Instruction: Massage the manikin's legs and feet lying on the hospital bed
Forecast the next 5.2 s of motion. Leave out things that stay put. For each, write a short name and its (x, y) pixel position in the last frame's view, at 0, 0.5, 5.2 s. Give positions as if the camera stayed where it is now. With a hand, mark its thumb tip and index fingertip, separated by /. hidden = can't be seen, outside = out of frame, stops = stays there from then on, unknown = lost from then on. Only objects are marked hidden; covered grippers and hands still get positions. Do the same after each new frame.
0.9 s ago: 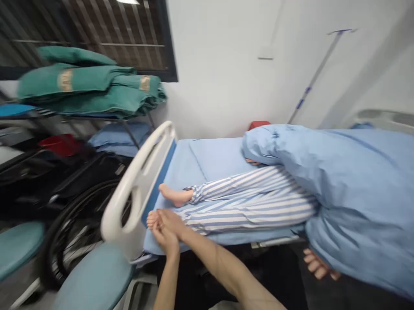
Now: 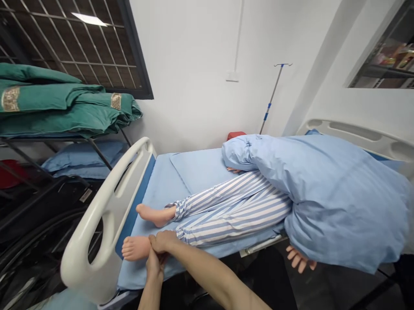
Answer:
manikin's left foot and lower leg: (140, 247) (142, 248) (148, 245)
left hand: (157, 238)/(162, 240) (167, 247)/(162, 245) (149, 226)/(151, 224)
right hand: (146, 239)/(148, 245) (154, 233)/(161, 239) (158, 226)/(157, 223)

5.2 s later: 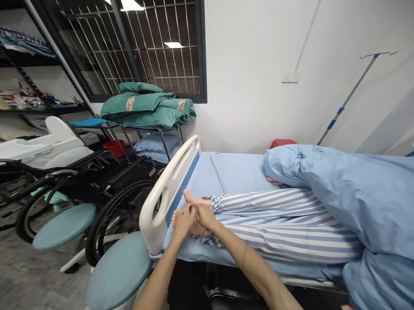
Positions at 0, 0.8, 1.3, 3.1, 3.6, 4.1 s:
left hand: (190, 208)/(192, 207) (191, 191)/(190, 191) (185, 198)/(185, 193) unknown

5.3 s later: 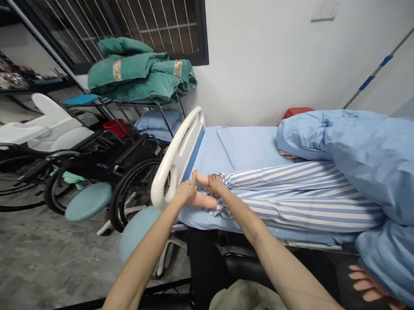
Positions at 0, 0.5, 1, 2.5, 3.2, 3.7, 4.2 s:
right hand: (206, 187)/(209, 178) (202, 206)/(204, 197) (202, 204)/(205, 194) stops

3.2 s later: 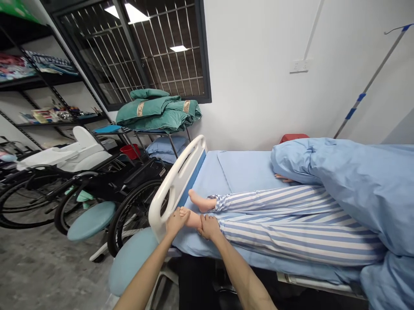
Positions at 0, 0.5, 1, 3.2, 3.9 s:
right hand: (198, 230)/(201, 218) (198, 229)/(201, 216) (198, 229)/(201, 216) (240, 221)/(242, 222) (240, 221)/(241, 221)

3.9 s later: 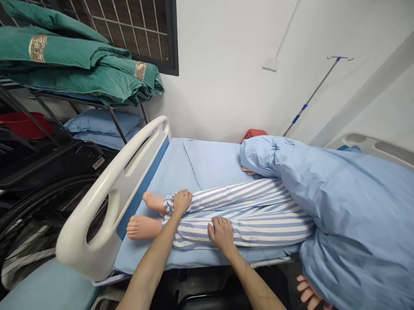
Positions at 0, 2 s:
right hand: (211, 224)/(212, 224) (159, 221)/(162, 206)

